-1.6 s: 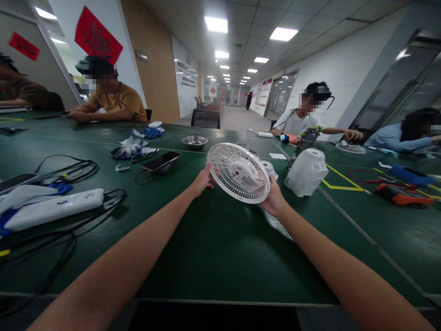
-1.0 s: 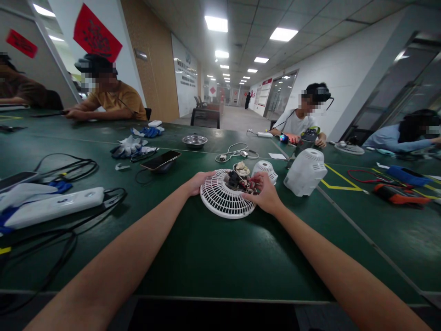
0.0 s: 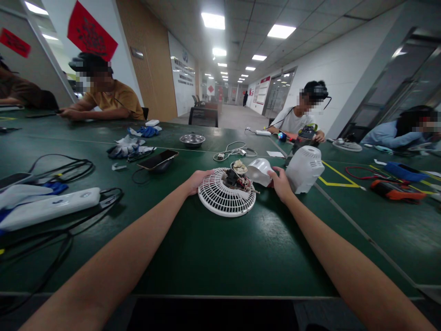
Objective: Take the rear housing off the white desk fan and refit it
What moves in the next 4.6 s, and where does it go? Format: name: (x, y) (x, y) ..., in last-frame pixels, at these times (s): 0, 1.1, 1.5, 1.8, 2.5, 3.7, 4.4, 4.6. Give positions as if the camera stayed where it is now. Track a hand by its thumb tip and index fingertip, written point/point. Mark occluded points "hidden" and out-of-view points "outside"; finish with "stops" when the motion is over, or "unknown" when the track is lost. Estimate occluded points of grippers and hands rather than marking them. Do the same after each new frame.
white fan grille with motor: (227, 191) (227, 191) (228, 191) (227, 191) (226, 194) (226, 200) stops
white rear housing with grey label: (260, 172) (257, 166) (258, 166) (258, 165) (235, 174) (234, 176) stops
left hand: (214, 172)/(217, 173) (214, 172)/(218, 173) (214, 172)/(218, 173) (214, 172)/(218, 173) (215, 171)/(216, 173) (229, 188)/(230, 174) stops
right hand: (269, 172)/(272, 167) (269, 171)/(261, 173) (268, 171)/(264, 170) (266, 172)/(265, 164) (247, 186)/(250, 166) (241, 192)/(245, 167) stops

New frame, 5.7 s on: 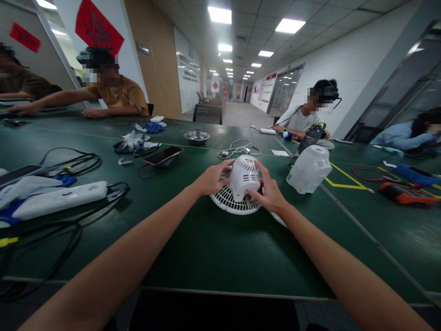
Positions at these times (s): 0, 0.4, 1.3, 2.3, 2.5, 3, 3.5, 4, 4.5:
left hand: (232, 183)/(236, 160) (239, 196)/(239, 157) (236, 195)/(237, 159) (220, 169)/(221, 168) stops
right hand: (247, 191)/(255, 161) (251, 194)/(251, 164) (243, 194)/(249, 165) (256, 187)/(260, 161) (250, 189)/(259, 161) stops

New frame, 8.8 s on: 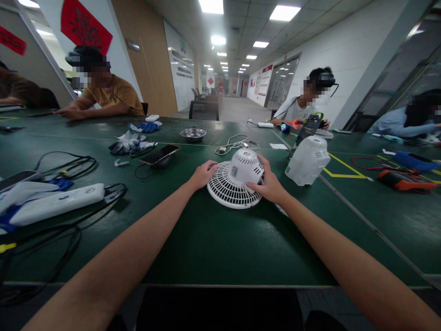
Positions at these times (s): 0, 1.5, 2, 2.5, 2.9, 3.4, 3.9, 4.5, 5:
white fan grille with motor: (234, 187) (233, 180) (238, 165) (237, 170) (229, 167) stops
white rear housing with grey label: (246, 167) (252, 162) (255, 175) (266, 171) (273, 168) (274, 170) (274, 170) (274, 170) (279, 169)
stack of white housings: (307, 162) (307, 162) (307, 162) (307, 162) (307, 162) (303, 158) (313, 142) (283, 153) (289, 149)
plain white vented rear housing: (317, 146) (317, 146) (317, 146) (317, 146) (317, 146) (310, 145) (335, 130) (289, 135) (296, 131)
left hand: (217, 166)/(218, 165) (207, 155)/(215, 157) (220, 164)/(221, 162) (223, 168)/(221, 167) (217, 166)/(215, 166) stops
right hand: (247, 184)/(256, 154) (249, 181)/(261, 152) (257, 167)/(245, 172) unknown

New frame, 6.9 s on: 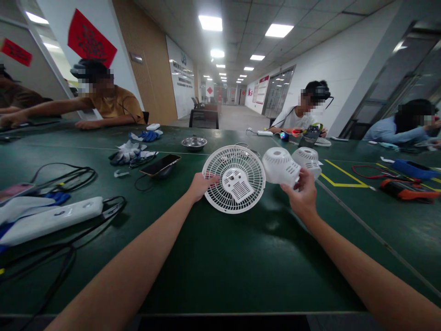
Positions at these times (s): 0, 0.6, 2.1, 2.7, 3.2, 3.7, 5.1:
white fan grille with motor: (234, 179) (235, 181) (236, 179) (234, 174) (234, 173) (246, 170) (231, 187)
plain white vented rear housing: (280, 166) (281, 186) (263, 163) (263, 167) (260, 161) hidden (260, 166)
left hand: (220, 177)/(218, 176) (219, 176)/(219, 176) (221, 171)/(218, 172) (219, 169)/(216, 170) (218, 165)/(213, 168) (207, 156)/(215, 174) (216, 170)/(222, 170)
right hand: (283, 183)/(297, 168) (297, 190)/(283, 192) (264, 169)/(258, 167) (260, 177)/(269, 161) (248, 176)/(238, 179) (261, 171)/(262, 170) (269, 168)/(274, 165)

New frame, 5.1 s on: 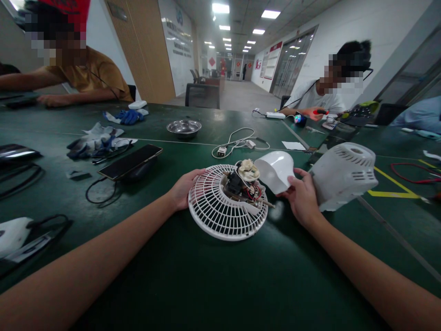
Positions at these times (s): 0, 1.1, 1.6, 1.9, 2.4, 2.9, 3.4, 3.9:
white fan grille with motor: (229, 200) (228, 203) (226, 220) stops
plain white vented rear housing: (275, 171) (245, 181) (247, 180) (247, 187) stops
left hand: (208, 173)/(217, 174) (209, 173)/(217, 174) (232, 195)/(234, 170) (230, 208)/(233, 180) (230, 199)/(231, 176) (227, 179)/(228, 173) (227, 180)/(227, 172) (233, 204)/(233, 178)
right hand: (288, 175)/(294, 169) (257, 200)/(264, 171) (254, 207)/(265, 171) (255, 213)/(263, 174) (252, 212)/(261, 172) stops

